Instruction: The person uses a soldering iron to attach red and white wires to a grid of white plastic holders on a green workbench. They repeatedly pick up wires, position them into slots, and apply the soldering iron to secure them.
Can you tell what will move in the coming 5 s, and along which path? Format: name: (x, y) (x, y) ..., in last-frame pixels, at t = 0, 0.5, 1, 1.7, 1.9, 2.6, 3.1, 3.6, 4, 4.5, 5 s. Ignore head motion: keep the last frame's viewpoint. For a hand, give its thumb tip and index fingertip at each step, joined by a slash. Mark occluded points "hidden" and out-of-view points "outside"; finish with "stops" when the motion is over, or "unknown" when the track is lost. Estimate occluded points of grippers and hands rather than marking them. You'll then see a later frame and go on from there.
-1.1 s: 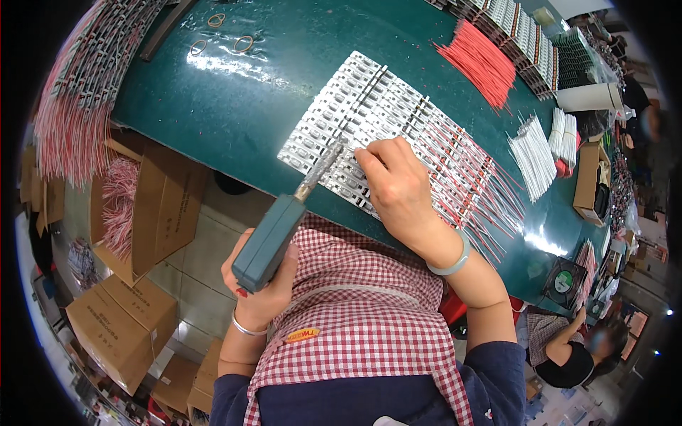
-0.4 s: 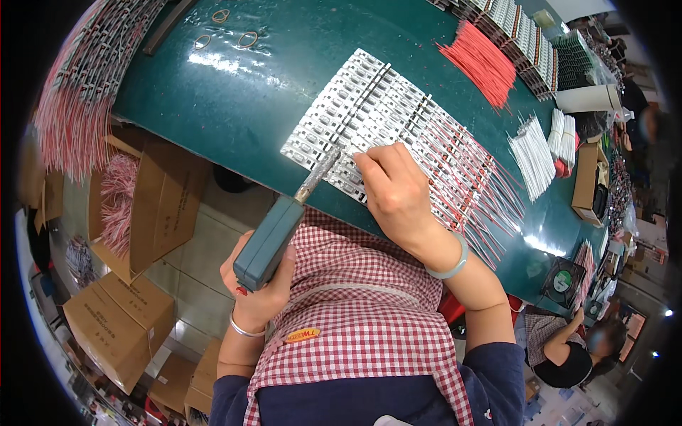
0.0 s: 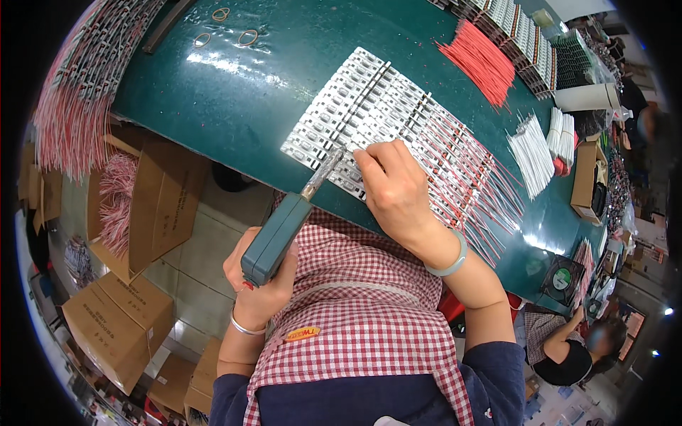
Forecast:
teal soldering gun: (283, 227) (217, 197) (220, 184) (228, 190) (222, 201) (259, 231) (280, 237) (271, 244) (270, 244) (277, 245) (265, 252)
small bunch of white wires: hidden hidden (515, 153) (510, 135) (497, 121) (350, 162) (345, 161) (347, 161) (343, 168) stops
left hand: (291, 249)/(283, 238) (248, 236)/(233, 202) (238, 223)/(239, 193) (255, 230)/(247, 194) (248, 237)/(243, 202) (283, 255)/(269, 238) (290, 254)/(282, 245) (287, 260)/(278, 246) (285, 262)/(274, 247) (286, 261)/(277, 251) (280, 267)/(271, 254)
right hand: (367, 173)/(361, 152) (363, 176)/(364, 165) (509, 157)/(514, 151) (517, 145)/(514, 137) (499, 143)/(496, 142) (367, 180)/(356, 159) (363, 180)/(355, 160) (363, 178)/(353, 161) (359, 183)/(350, 169) (360, 184)/(349, 170) (357, 188)/(350, 171)

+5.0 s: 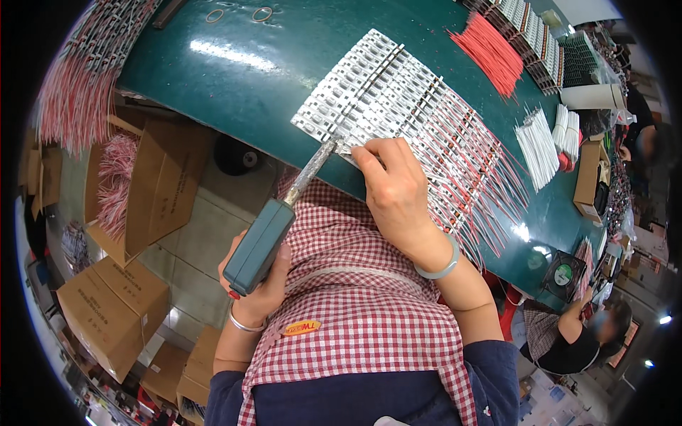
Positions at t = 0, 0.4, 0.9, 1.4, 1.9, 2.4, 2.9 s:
teal soldering gun: (266, 234) (267, 234) (272, 236) (272, 235) (249, 232) (226, 194) (242, 174)
small bunch of white wires: (350, 150) (345, 154) (343, 157) (342, 157) (340, 156) (524, 153) hidden
left hand: (282, 251)/(273, 237) (280, 252)/(271, 238) (282, 254)/(275, 240) (281, 251)/(274, 240) (272, 252)/(258, 234) (258, 215)/(241, 191) (280, 191)/(257, 165)
right hand: (366, 169)/(360, 151) (362, 172)/(354, 154) (361, 174)/(352, 155) (360, 178)/(352, 156) (362, 174)/(353, 155) (523, 159)/(524, 153) (484, 53)/(488, 49)

